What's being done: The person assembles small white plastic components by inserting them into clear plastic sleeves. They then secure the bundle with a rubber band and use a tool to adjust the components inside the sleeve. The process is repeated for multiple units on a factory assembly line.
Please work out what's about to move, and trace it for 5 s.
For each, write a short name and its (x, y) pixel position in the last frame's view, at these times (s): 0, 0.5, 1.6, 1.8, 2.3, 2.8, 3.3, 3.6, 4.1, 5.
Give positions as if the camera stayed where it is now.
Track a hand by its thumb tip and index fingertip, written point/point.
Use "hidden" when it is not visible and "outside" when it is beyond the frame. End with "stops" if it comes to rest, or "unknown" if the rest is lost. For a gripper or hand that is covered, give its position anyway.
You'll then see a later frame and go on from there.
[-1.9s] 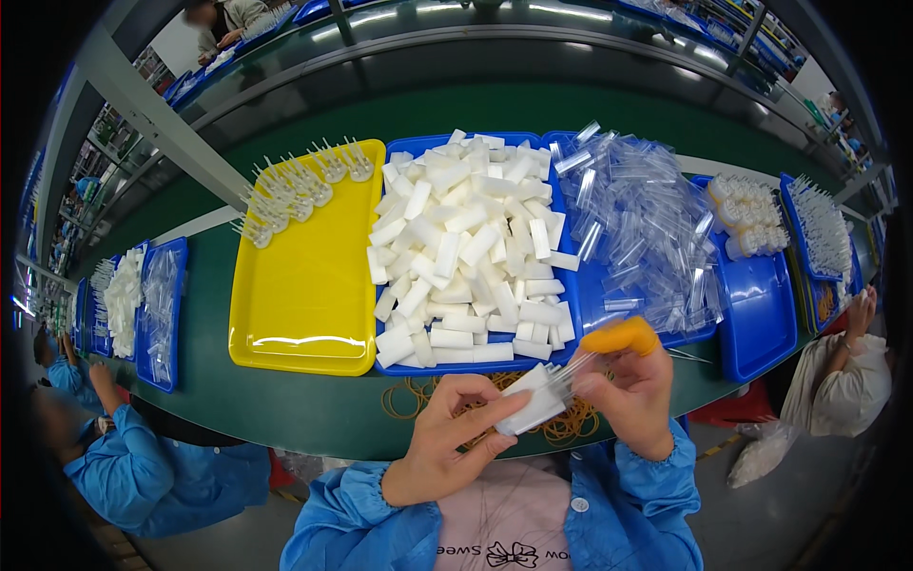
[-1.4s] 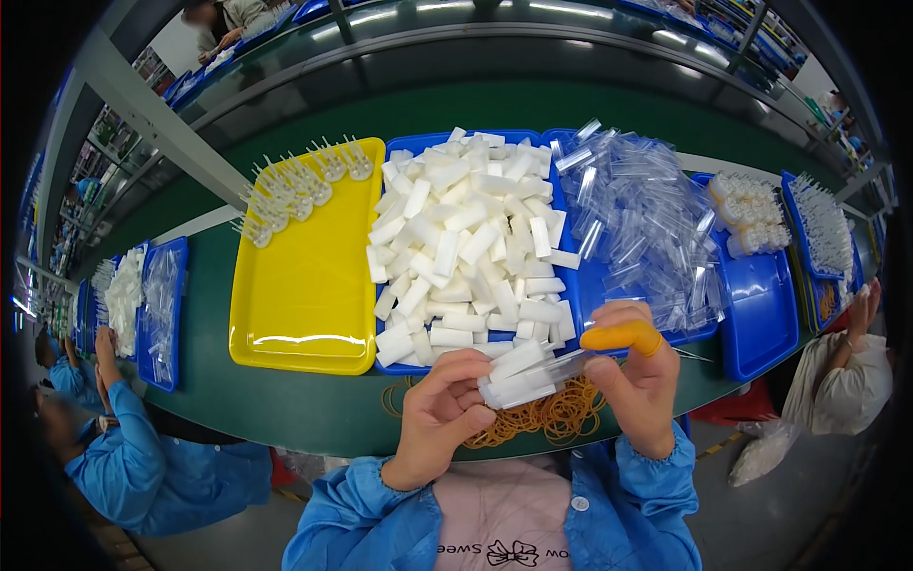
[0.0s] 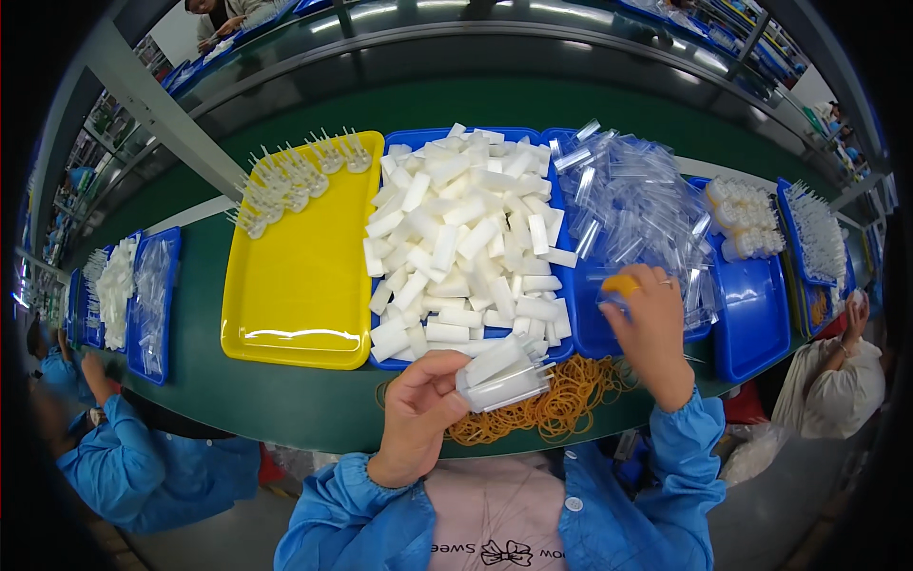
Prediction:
white cylindrical component bundle: (499, 375) (517, 383) (539, 406) (538, 407) (538, 413) (532, 441) (492, 433) (456, 416) (487, 430) (467, 405)
clear plastic sleeve: hidden (584, 338) (586, 380) (584, 381) (568, 392) hidden hidden hidden hidden hidden
orange rubber band: hidden hidden hidden hidden hidden hidden hidden hidden (576, 403) (525, 414)
left hand: (465, 402)/(464, 360) (494, 421)/(480, 379) (519, 453)/(534, 407) (522, 450)/(537, 407) (530, 444)/(523, 353) (517, 434)/(555, 412) (471, 418)/(524, 398) (454, 420)/(487, 381) (538, 449)/(524, 391) (482, 414)/(512, 342)
right hand: (615, 307)/(617, 288) (599, 341)/(608, 303) (595, 389)/(618, 339) (597, 390)/(617, 343) (588, 385)/(594, 344) (524, 490)/(529, 389) (568, 481)/(573, 409) (616, 366)/(622, 355) (586, 419)/(601, 409) (611, 419)/(554, 400)

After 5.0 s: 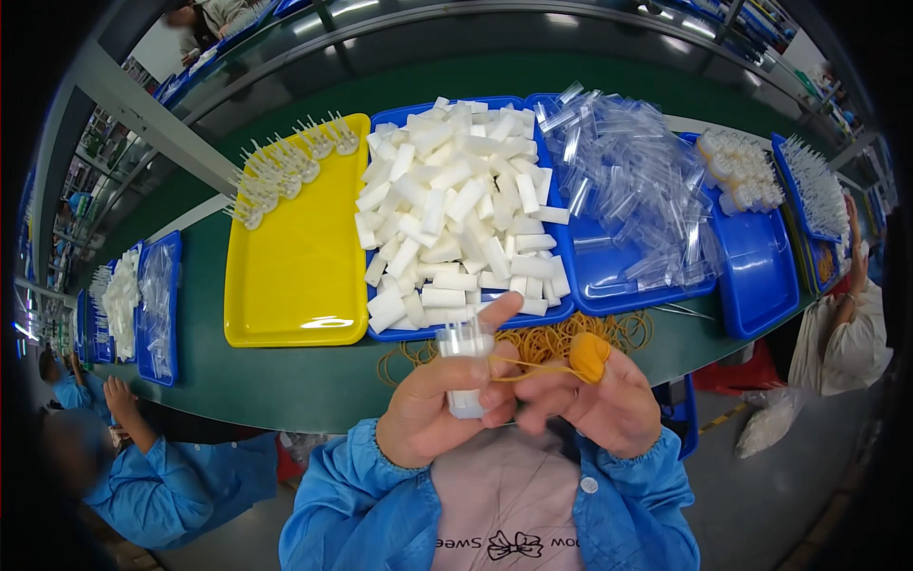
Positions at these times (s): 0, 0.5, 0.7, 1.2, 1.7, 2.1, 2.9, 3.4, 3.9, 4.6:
white cylindrical component bundle: (465, 365) (453, 347) (454, 357) (512, 399) (435, 380) (494, 410) (472, 388) (452, 364) (510, 392) (506, 388)
orange rubber band: (525, 370) (518, 366) (511, 375) (514, 400) (518, 429) (533, 411) (471, 412) (452, 363) (505, 400) (503, 393)
metal tweezers: (685, 311) (685, 311) (685, 311) (685, 311) (685, 311) (685, 311) (674, 324) (668, 330) (642, 348) (581, 365)
left hand: (480, 372)/(508, 300) (499, 354)/(477, 296) (487, 366)/(486, 299) (522, 423)/(526, 329) (461, 435)/(473, 378) (520, 420)/(496, 320) (479, 430)/(495, 345) (422, 356)/(477, 313) (540, 425)/(535, 355) (538, 417)/(531, 351)
right hand: (616, 369)/(554, 352) (598, 356)/(542, 352) (539, 415)/(526, 386) (516, 450)/(495, 414) (588, 489)/(579, 485) (526, 443)/(509, 366) (616, 362)/(651, 314) (685, 351)/(694, 341) (631, 355)/(609, 348) (577, 366)/(564, 358)

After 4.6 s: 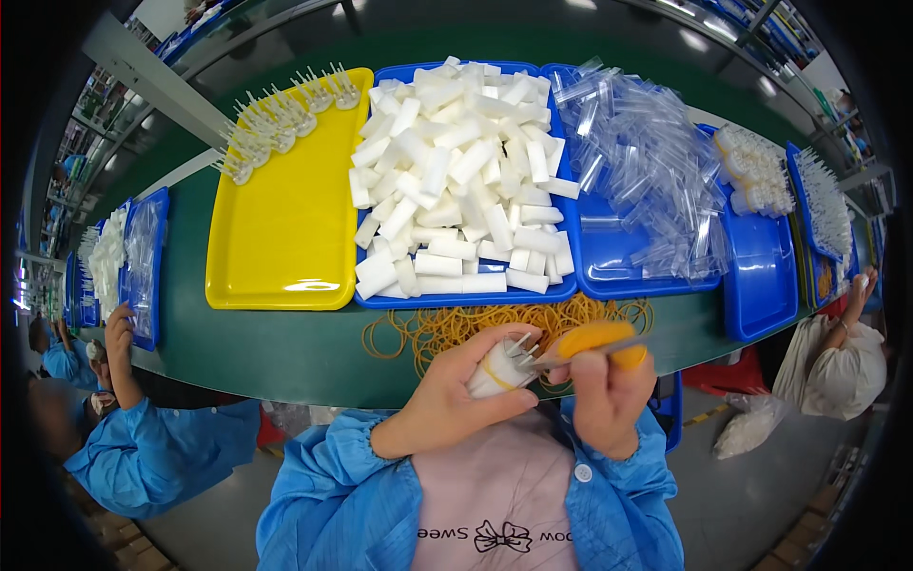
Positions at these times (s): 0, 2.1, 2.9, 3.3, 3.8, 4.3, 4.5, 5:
metal tweezers: (588, 353) (606, 318) (629, 302) (617, 311) (638, 302) (612, 310) (628, 330) (619, 303)
left hand: (533, 403)/(530, 330) (512, 383)/(520, 325) (535, 403)/(532, 318) (533, 397)/(527, 310) (526, 406)/(535, 324) (523, 393)/(524, 324) (510, 393)/(531, 337) (492, 340)/(541, 337)
right hand: (583, 353)/(568, 342) (580, 331)/(566, 325) (607, 316)/(585, 305) (584, 322)/(566, 315) (636, 303)/(615, 294) (590, 324)/(571, 317) (589, 339)/(572, 331) (603, 313)/(581, 310)

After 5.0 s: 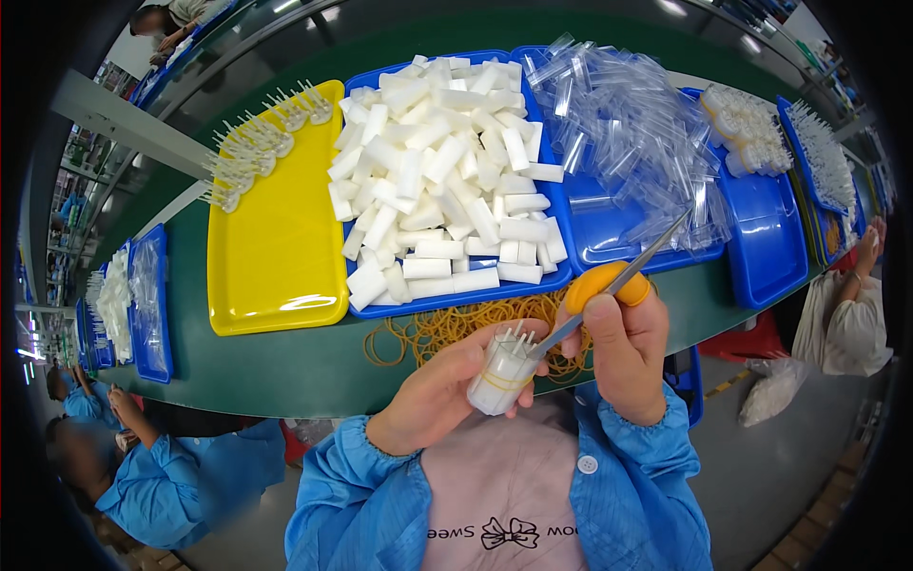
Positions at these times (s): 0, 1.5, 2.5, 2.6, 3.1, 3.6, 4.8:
white cylindrical component bundle: (502, 375) (508, 375) (515, 329) (519, 332) (536, 335) (525, 333) (523, 343)
orange rubber band: (501, 380) (511, 378) (516, 319) (520, 318) (538, 322) (520, 321) (521, 348)
metal tweezers: (613, 287) (655, 297) (684, 274) stops
left hand: (481, 340)/(538, 329) (482, 337)/(549, 334) (481, 305)/(538, 304) (481, 305)/(541, 306) (491, 306)/(559, 309) (478, 294)/(558, 303) (526, 355)/(526, 286)
right hand: (594, 301)/(572, 299) (638, 305)/(617, 292) (524, 402)/(561, 283) (516, 392)/(554, 274) (528, 386)/(557, 289) (524, 379)/(550, 308) (529, 384)/(554, 306)

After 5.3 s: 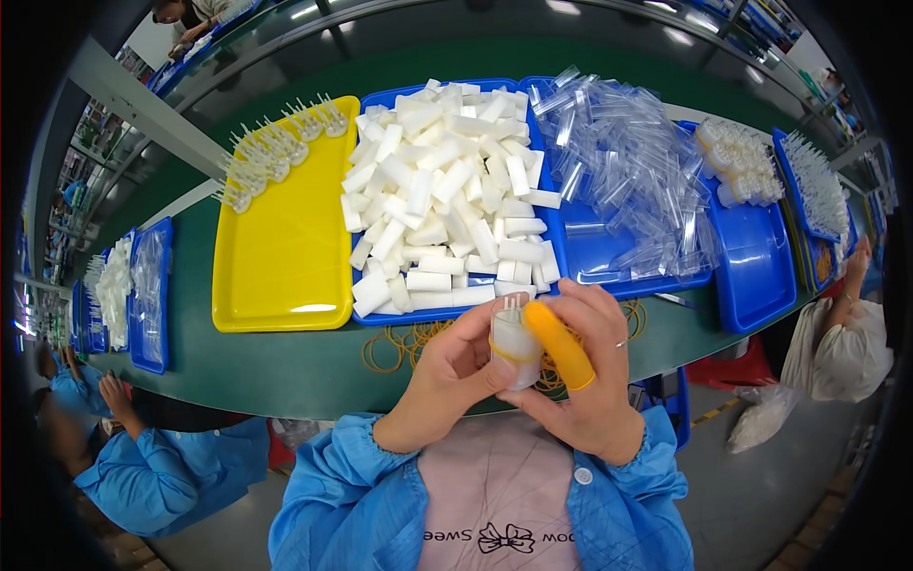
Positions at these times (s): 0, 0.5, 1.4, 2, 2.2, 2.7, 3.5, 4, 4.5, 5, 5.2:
white cylindrical component bundle: (515, 347) (516, 347) (515, 350) (524, 358) (513, 355) (504, 352) (765, 217) (737, 185) (726, 188) stops
left hand: (516, 365)/(518, 297) (517, 366)/(519, 302) (514, 363)/(524, 313) (499, 351)/(543, 330) (506, 350)/(526, 319) (492, 347)/(517, 317) (424, 356)/(446, 333) (406, 340)/(432, 327) (392, 333)/(417, 324) (385, 334)/(407, 326) (380, 331)/(404, 325)
right hand: (517, 386)/(535, 322) (519, 389)/(537, 318) (523, 393)/(539, 326) (526, 394)/(543, 321) (518, 394)/(532, 325) (516, 395)/(527, 322) (755, 225)/(779, 206) (729, 186)/(749, 171) (764, 210)/(776, 203) (752, 211)/(762, 198) (745, 193)/(757, 170)

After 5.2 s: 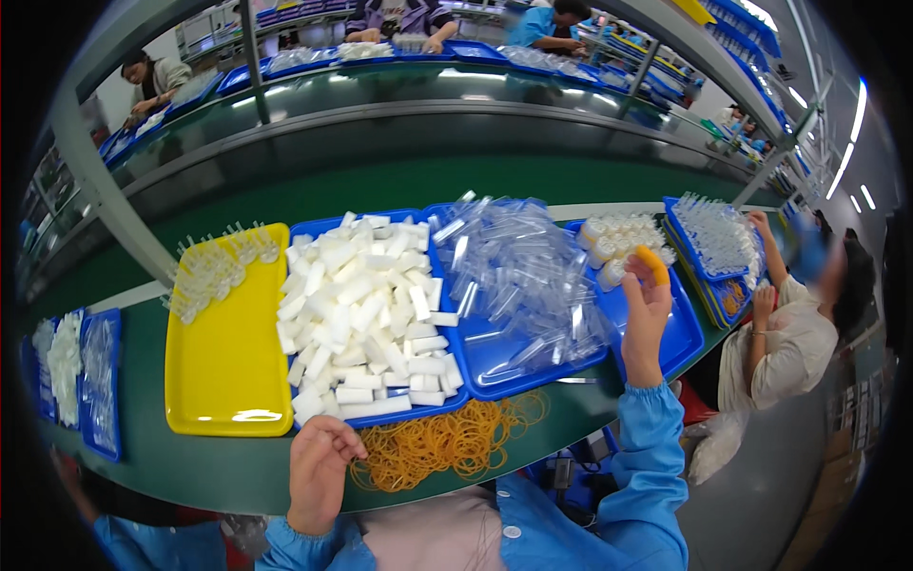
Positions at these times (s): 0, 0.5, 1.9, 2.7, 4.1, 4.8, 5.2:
white pronged plastic base: hidden hidden (220, 339) (397, 475) (401, 452) (400, 451) (409, 471)
white wedge-shaped piece: hidden hidden (469, 408) (444, 423) (418, 446) (424, 447) (435, 461)
white wedge-shaped piece: hidden hidden hidden hidden (437, 369) (425, 414) (419, 448)
left hand: (322, 434)/(340, 429) (290, 446)/(309, 441) (220, 360)/(215, 344) (383, 498)/(387, 479) (388, 468)/(389, 451) (392, 466)/(397, 456) (401, 473)/(395, 454)
right hand: (627, 277)/(637, 253) (481, 343)/(480, 327) (482, 401)/(472, 394) (454, 409)/(448, 398) (450, 359)/(431, 342) (440, 393)/(423, 389) (430, 433)/(421, 423)

